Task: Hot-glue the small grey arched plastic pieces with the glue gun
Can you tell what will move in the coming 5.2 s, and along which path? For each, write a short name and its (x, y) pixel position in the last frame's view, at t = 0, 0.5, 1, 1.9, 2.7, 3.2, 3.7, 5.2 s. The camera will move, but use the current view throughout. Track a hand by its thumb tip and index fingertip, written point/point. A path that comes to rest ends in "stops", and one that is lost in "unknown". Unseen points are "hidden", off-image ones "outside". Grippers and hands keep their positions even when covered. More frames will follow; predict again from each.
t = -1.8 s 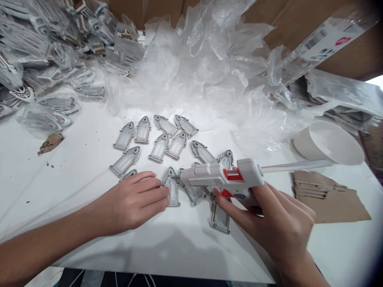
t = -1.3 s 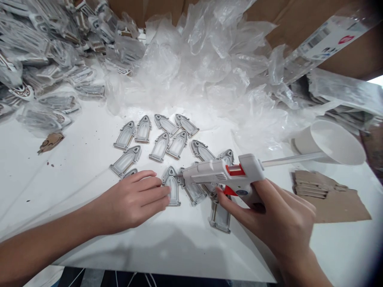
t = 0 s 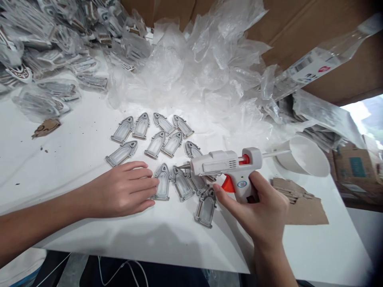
white hot glue gun with red trigger: (229, 168) (214, 169) (214, 170) (207, 177) stops
left hand: (155, 196)/(154, 194) (153, 195)/(153, 193) (152, 194)/(151, 194) stops
right hand: (218, 180)/(254, 199) (208, 183)/(232, 190) (209, 187)/(236, 195) (212, 191)/(229, 198) (206, 192)/(232, 198) (206, 192)/(229, 197) (204, 192)/(229, 198) (211, 193)/(229, 198)

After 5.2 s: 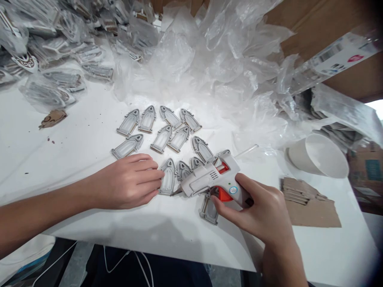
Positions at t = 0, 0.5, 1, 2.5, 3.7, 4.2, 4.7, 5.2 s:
white hot glue gun with red trigger: (214, 176) (227, 172) (227, 173) (210, 181) (209, 179) (211, 179) (220, 177) (218, 178)
small grey arched plastic piece: hidden (123, 176) (127, 173) (157, 180) (156, 180) (155, 177) (155, 182) (156, 196)
left hand: (157, 186)/(157, 188) (127, 155)/(144, 144) (120, 181)/(137, 156) (154, 194)/(158, 161) (159, 193)/(157, 161) (155, 183)/(155, 158) (155, 198)/(158, 162) (151, 215)/(156, 175)
right hand: (219, 191)/(238, 196) (223, 187)/(260, 201) (221, 189)/(259, 203) (213, 194)/(237, 207) (205, 195)/(238, 207) (207, 193)/(240, 206) (210, 192)/(248, 209) (215, 191)/(240, 204)

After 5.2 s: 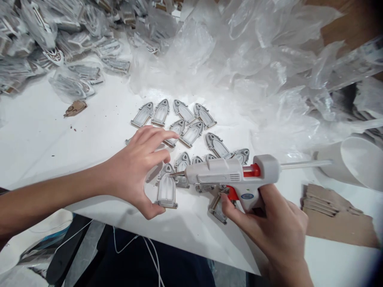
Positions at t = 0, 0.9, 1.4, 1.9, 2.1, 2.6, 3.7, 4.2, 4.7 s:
white hot glue gun with red trigger: (232, 176) (227, 175) (228, 176) (230, 175) (232, 175) (230, 176) (229, 175) (230, 173) (244, 169)
small grey arched plastic piece: (167, 187) (166, 188) (167, 189) (165, 183) (165, 183) (166, 189) (166, 190) (166, 187) (163, 177)
left hand: (160, 205)/(167, 167) (162, 207)/(169, 167) (162, 209)/(168, 167) (164, 201)/(170, 163) (163, 202)/(168, 162) (159, 212)/(167, 170) (163, 212)/(169, 169) (164, 206)/(170, 167) (157, 200)/(161, 162)
right hand: (227, 189)/(255, 206) (218, 189)/(251, 202) (217, 189)/(244, 196) (220, 190)/(254, 201) (221, 190)/(256, 205) (228, 190)/(254, 206) (218, 190)/(253, 206) (218, 189)/(256, 205) (230, 186)/(272, 207)

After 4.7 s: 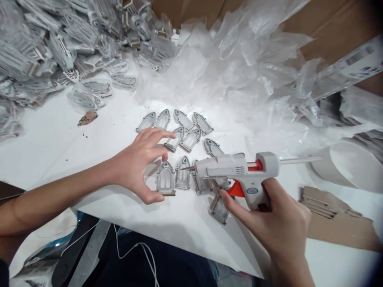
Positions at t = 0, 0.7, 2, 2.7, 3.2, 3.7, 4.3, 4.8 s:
white hot glue gun with red trigger: (238, 171) (258, 167) (262, 168) (261, 167) (258, 167) (250, 174) stops
small grey arched plastic piece: (165, 179) (164, 174) (164, 161) (162, 181) stops
small grey arched plastic piece: hidden hidden hidden (145, 145) (144, 144) (166, 156) (165, 146) (171, 154)
left hand: (159, 200)/(164, 165) (164, 194)/(162, 166) (164, 176)/(166, 145) (149, 170)/(160, 142) (136, 155)/(158, 135) (162, 168)/(177, 140) (164, 172)/(166, 128) (167, 176)/(179, 130)
right hand: (226, 187)/(264, 205) (236, 184)/(282, 213) (236, 184)/(282, 213) (236, 184)/(283, 214) (235, 183)/(283, 214) (232, 189)/(275, 217) (230, 189)/(270, 215) (230, 189)/(274, 218)

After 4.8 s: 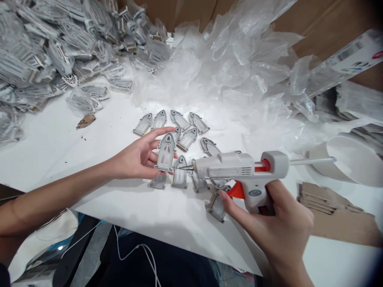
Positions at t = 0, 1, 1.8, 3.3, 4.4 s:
white hot glue gun with red trigger: (242, 171) (231, 175) (228, 174) (229, 173) (243, 175)
small grey arched plastic piece: (166, 153) (170, 164) (170, 165) (167, 162) (170, 184)
left hand: (163, 175)/(175, 129) (163, 182)/(181, 144) (164, 183)/(183, 145) (162, 178)/(179, 143) (162, 206)/(182, 163)
right hand: (225, 186)/(269, 213) (218, 191)/(255, 208) (218, 191)/(250, 202) (219, 190)/(255, 206) (236, 187)/(261, 207)

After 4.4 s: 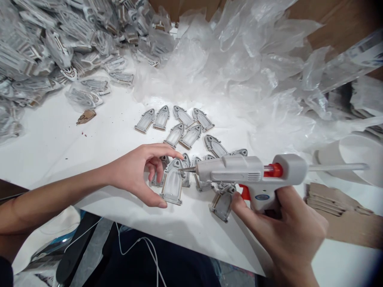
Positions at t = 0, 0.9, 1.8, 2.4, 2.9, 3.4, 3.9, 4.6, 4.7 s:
white hot glue gun with red trigger: (250, 175) (244, 174) (243, 173) (248, 171) (255, 164) (311, 145) (289, 153) (273, 155) (270, 155)
small grey arched plastic piece: (173, 183) (173, 185) (172, 178) (150, 150) (149, 159) (149, 159) hidden hidden hidden
small grey arched plastic piece: (174, 136) (174, 136) (174, 136) (174, 136) (174, 136) (174, 135) (192, 147) (196, 150) (196, 151)
left hand: (165, 206)/(186, 162) (166, 207)/(185, 164) (167, 202)/(182, 159) (145, 162)/(162, 137) (170, 154)/(175, 130) (175, 147)/(177, 128) (188, 157)/(196, 134) (193, 160)/(200, 134) (193, 160)/(201, 135)
right hand: (242, 188)/(269, 209) (225, 188)/(263, 207) (226, 186)/(267, 210) (237, 185)/(269, 205) (246, 181)/(277, 196) (282, 167)/(329, 183) (265, 170)/(302, 187) (259, 172)/(286, 185) (259, 172)/(283, 182)

